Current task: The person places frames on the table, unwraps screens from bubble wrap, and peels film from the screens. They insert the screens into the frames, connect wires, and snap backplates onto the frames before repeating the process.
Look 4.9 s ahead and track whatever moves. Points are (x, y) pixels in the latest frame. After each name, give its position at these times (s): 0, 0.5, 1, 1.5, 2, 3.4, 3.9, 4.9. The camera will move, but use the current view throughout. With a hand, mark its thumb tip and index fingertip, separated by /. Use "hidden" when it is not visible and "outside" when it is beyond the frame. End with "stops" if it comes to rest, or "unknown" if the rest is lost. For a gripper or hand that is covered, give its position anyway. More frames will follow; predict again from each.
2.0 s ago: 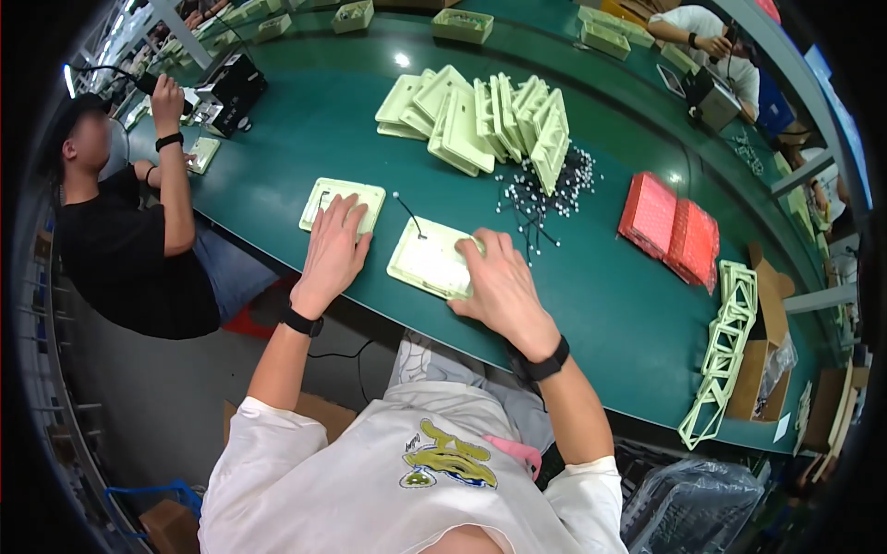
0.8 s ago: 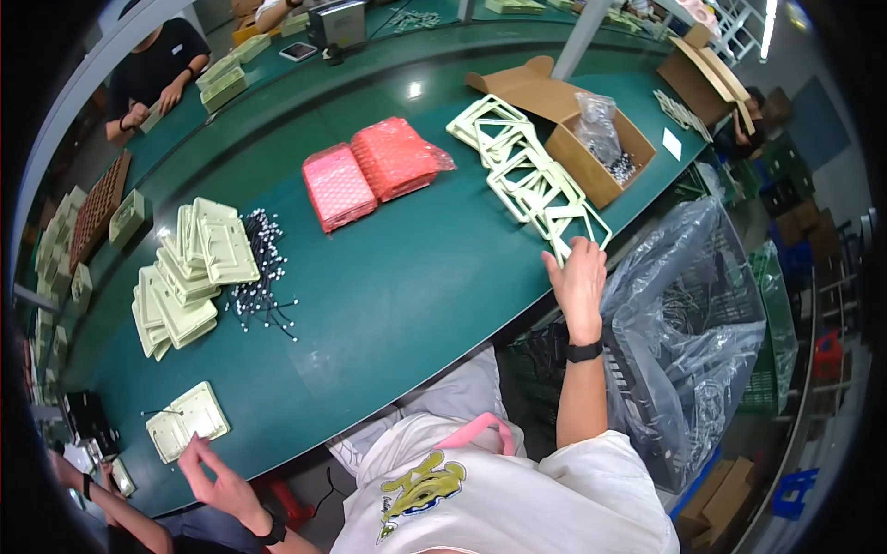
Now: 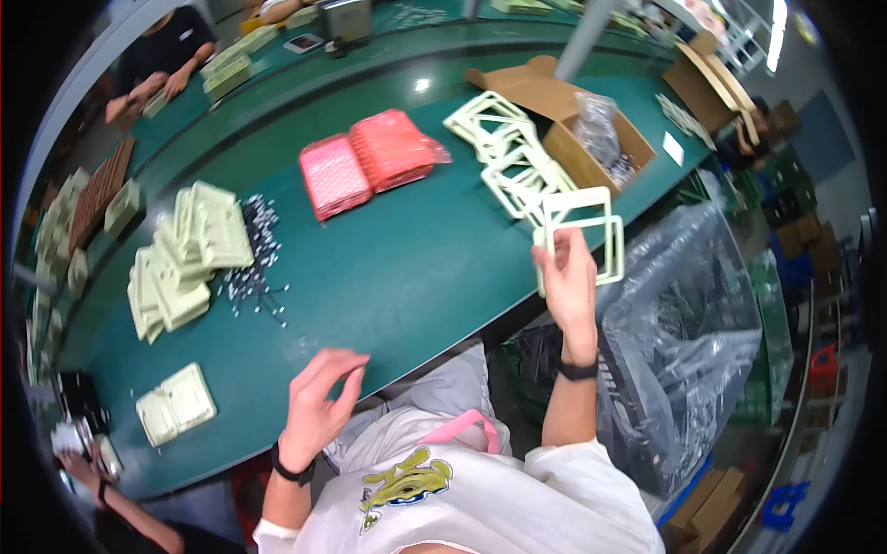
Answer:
pale green plastic frame: (581, 255) (370, 349) (280, 366) (280, 374) stops
pale green plastic frame: (577, 233) (358, 274) (390, 335) (372, 339) stops
white screen panel: hidden hidden hidden hidden hidden (346, 177) (357, 158) (347, 211)
white screen panel: hidden hidden hidden hidden hidden (354, 172) (370, 153) (364, 201)
pink bubble wrap piece: (334, 175) (334, 175) (334, 175) (334, 175) (376, 136) (472, 140) stops
left hand: (359, 372)/(362, 356) (334, 381)/(338, 367) (263, 401)/(253, 390) (258, 396)/(238, 380) (362, 168)/(328, 146) (342, 194)/(330, 184) (320, 166)/(321, 160) (327, 201)/(325, 187)
right hand: (535, 254)/(546, 245) (392, 300)/(384, 296) (397, 299)/(391, 294) (432, 138)/(449, 117) (392, 120)/(385, 117) (341, 154)/(365, 130) (341, 172)/(366, 137) (346, 216)/(341, 194)

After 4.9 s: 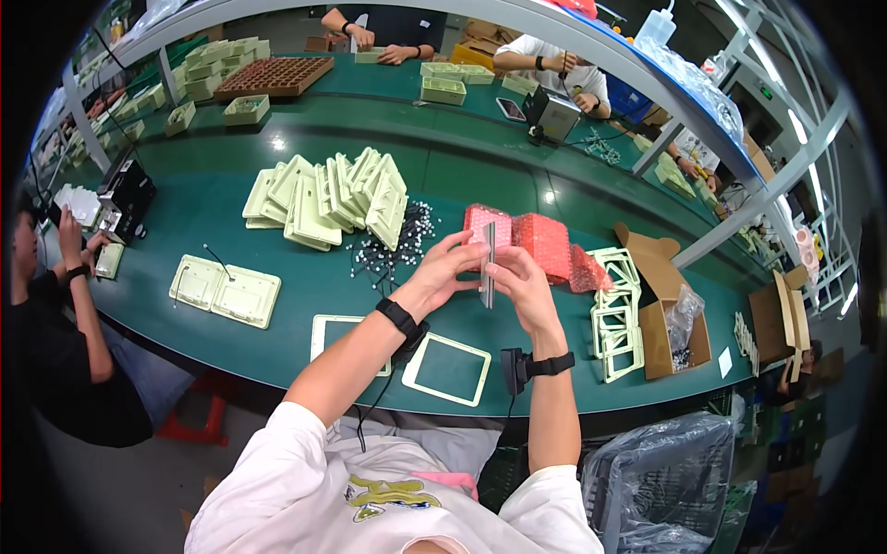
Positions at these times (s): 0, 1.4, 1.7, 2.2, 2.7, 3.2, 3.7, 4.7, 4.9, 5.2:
white screen panel: (486, 265) (378, 352) (379, 354) (382, 350) (355, 356) stops
white screen panel: (492, 265) (443, 370) stops
left hand: (481, 247)/(474, 234) (387, 344)/(395, 344) (386, 348)/(396, 347) (382, 368)/(387, 325) (341, 395)/(353, 325) (329, 376)/(330, 309) (326, 379)/(337, 329) (336, 367)/(336, 345) (339, 369)/(339, 349) (333, 374)/(336, 355)
right hand: (490, 268)/(492, 250) (450, 397)/(440, 359) (447, 393)/(439, 359) (401, 390)/(413, 324) (395, 390)/(371, 344) (393, 372)/(365, 341) (383, 371)/(361, 348) (401, 380)/(382, 327) (401, 383)/(382, 338) (387, 386)/(376, 356)

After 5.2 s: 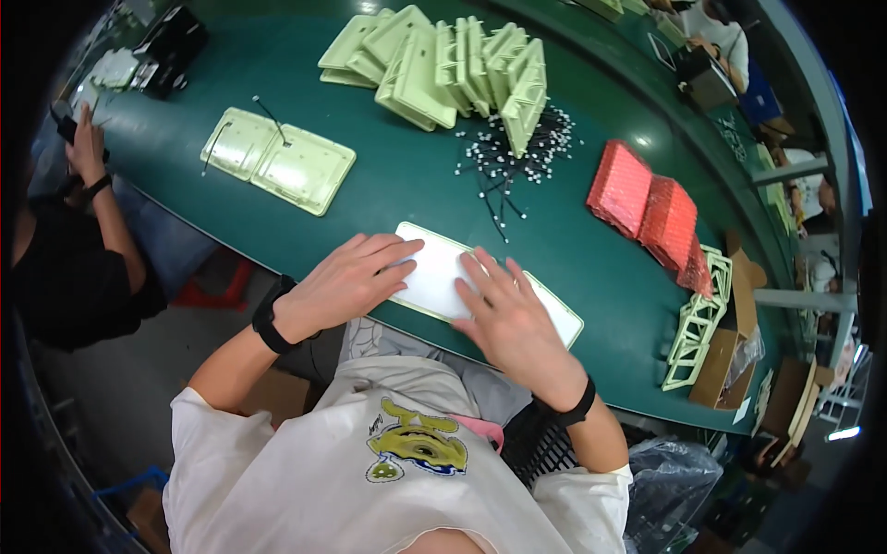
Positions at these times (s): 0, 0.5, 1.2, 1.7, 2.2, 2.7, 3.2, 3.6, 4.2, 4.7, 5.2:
black wire with white connectors: hidden hidden (492, 204) (429, 233) (397, 215) (393, 217) (405, 240) (409, 245) (424, 245) (428, 243) (421, 239)
black wire with white connectors: hidden (513, 214) (558, 256) (595, 284) (586, 317) (586, 330) (593, 327) (550, 312) (537, 312) (523, 316) (517, 314)
left hand: (398, 290)/(410, 268) (460, 207)/(457, 195) (494, 199)/(483, 201) (425, 232)/(431, 234) (407, 237)/(406, 233) (409, 242)/(408, 233) (411, 246)/(418, 240) (407, 248)/(420, 242) (414, 244)/(437, 241) (413, 244)/(435, 238) (410, 245)/(431, 236)
right hand: (463, 325)/(463, 286) (512, 240)/(518, 234) (537, 271)/(537, 271) (545, 303)/(543, 299) (559, 325)/(552, 319) (552, 326)/(546, 318) (558, 312)/(557, 307) (540, 295)/(542, 290) (543, 299)/(541, 291) (550, 312)/(541, 297) (548, 306)/(538, 295)

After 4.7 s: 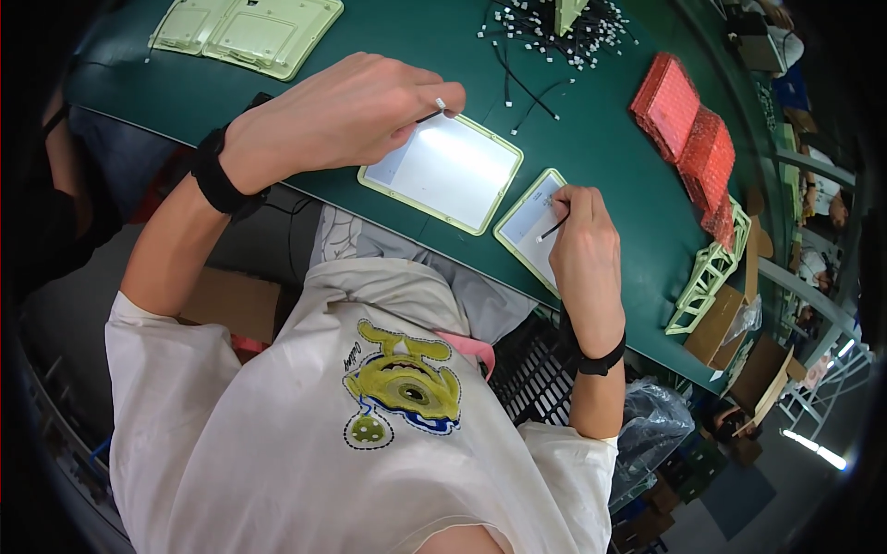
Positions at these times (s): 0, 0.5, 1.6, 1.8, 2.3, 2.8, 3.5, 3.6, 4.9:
black wire with white connectors: (430, 115) (426, 113) (416, 119) (419, 128) (406, 103) (433, 111) (458, 95) (459, 95) (468, 91)
black wire with white connectors: (557, 224) (549, 219) (572, 226) (553, 241) (576, 223) stops
pale green backplate: outside outside outside outside outside outside (553, 72) (508, 102) (491, 122)
left hand: (408, 115)/(440, 109) (404, 118)/(434, 107) (394, 119)/(399, 111) (392, 122)/(395, 116) (394, 127)/(400, 120) (422, 133)/(426, 124) (438, 115)/(441, 112) (435, 118)/(447, 108) (409, 117)/(423, 103)
right hand: (570, 222)/(563, 202) (569, 214)/(560, 199) (567, 202)/(563, 190) (560, 213)/(558, 203) (585, 118)/(593, 100) outside (559, 165)/(594, 134) (537, 183)/(567, 152) (525, 190)/(545, 158)

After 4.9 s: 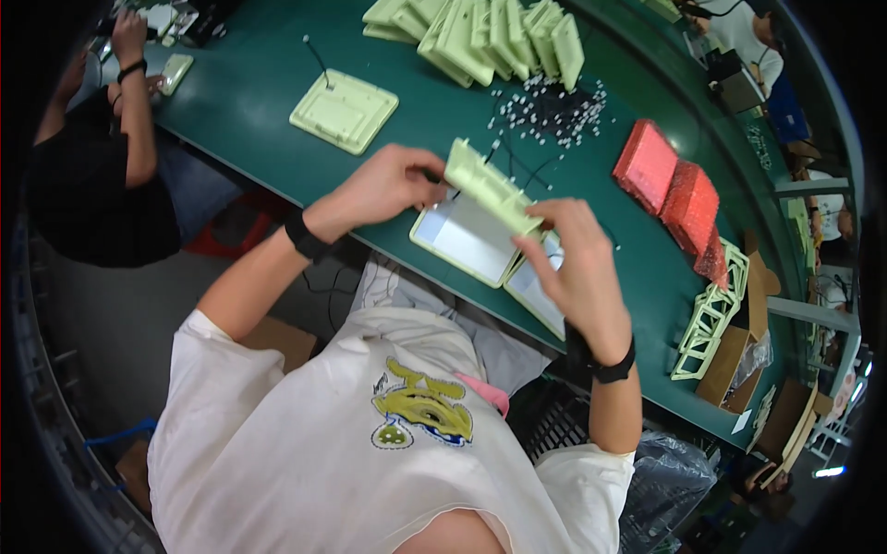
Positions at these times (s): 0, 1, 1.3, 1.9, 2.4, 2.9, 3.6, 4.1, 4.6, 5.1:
pale green plastic frame: (468, 237) (468, 237) (465, 234) (463, 239) (471, 238) (392, 141) (319, 99) stops
black wire with white connectors: (478, 169) (457, 189) (457, 189) (457, 189) (482, 201) (405, 110) (313, 60) stops
black wire with white connectors: (558, 261) (558, 261) (558, 261) (558, 261) (558, 261) (558, 261) (558, 261) (546, 279) (561, 253) (579, 249)
pale green backplate: (492, 190) (472, 220) (466, 230) (464, 236) (472, 235) (391, 139) (320, 97) stops
pale green backplate: (567, 51) (567, 51) (567, 51) (567, 51) (567, 51) (567, 51) (567, 51) (571, 49) (687, 148) (586, 281)
left hand: (439, 190)/(449, 180) (411, 199)/(429, 168) (405, 240)/(450, 181) (409, 249)/(452, 189) (427, 259)/(475, 193) (361, 173)/(416, 108) (311, 148)/(341, 55) (541, 285)/(567, 271) (555, 248)/(569, 252) (549, 252)/(562, 250)
right hand: (521, 241)/(534, 215) (497, 270)/(505, 250) (482, 283)/(493, 257) (489, 282)/(496, 241) (479, 278)/(486, 231) (540, 230)/(566, 205) (635, 223)/(642, 213) (548, 66)/(561, 65) (701, 201)/(689, 187) (604, 318)/(598, 302)

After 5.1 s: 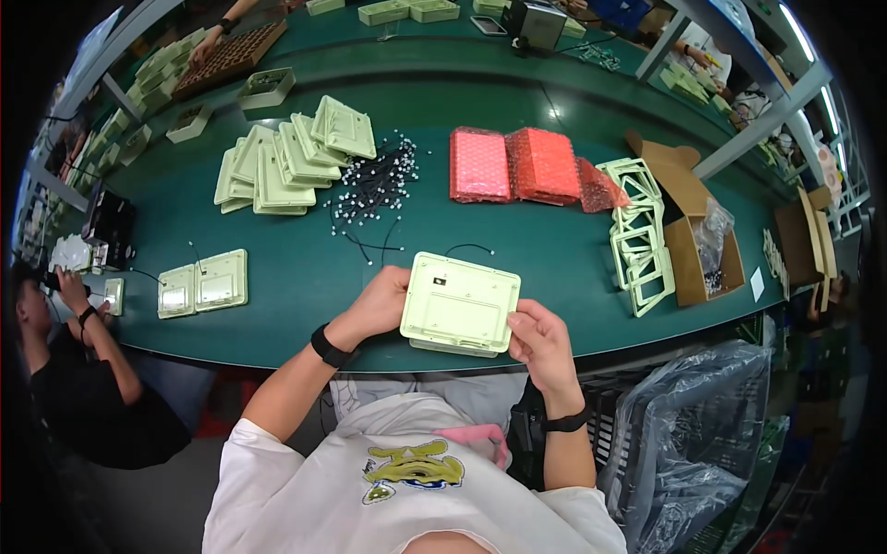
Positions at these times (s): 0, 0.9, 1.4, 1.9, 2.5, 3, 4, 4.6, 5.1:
pale green plastic frame: (456, 323) (458, 322) (455, 319) (451, 322) (404, 317) (266, 287) (222, 284) stops
black wire with white connectors: (438, 283) (438, 305) (437, 298) (434, 300) hidden hidden hidden hidden hidden
pale green backplate: (460, 302) (456, 317) (454, 316) (450, 319) (401, 315) (266, 284) (222, 282) stops
pale green plastic frame: (650, 283) (650, 283) (650, 283) (650, 283) (650, 283) (650, 283) (657, 269) (562, 239) (445, 301)
pale green plastic frame: (646, 270) (646, 270) (646, 270) (646, 270) (646, 270) (646, 270) (654, 259) (548, 269) (462, 320)
left hand: (433, 296)/(445, 287) (413, 348)/(433, 289) (415, 350)/(432, 291) (422, 345)/(436, 289) (405, 354)/(423, 298) (263, 318)/(274, 262) (353, 336)/(370, 283) (469, 272)/(470, 227) (395, 298)/(398, 286)
right hand: (510, 316)/(499, 307) (498, 340)/(513, 310) (486, 359)/(484, 313) (479, 360)/(478, 315) (427, 356)/(419, 308) (381, 357)/(375, 325) (623, 269)/(635, 263) (576, 297)/(578, 292) (516, 320)/(507, 327)

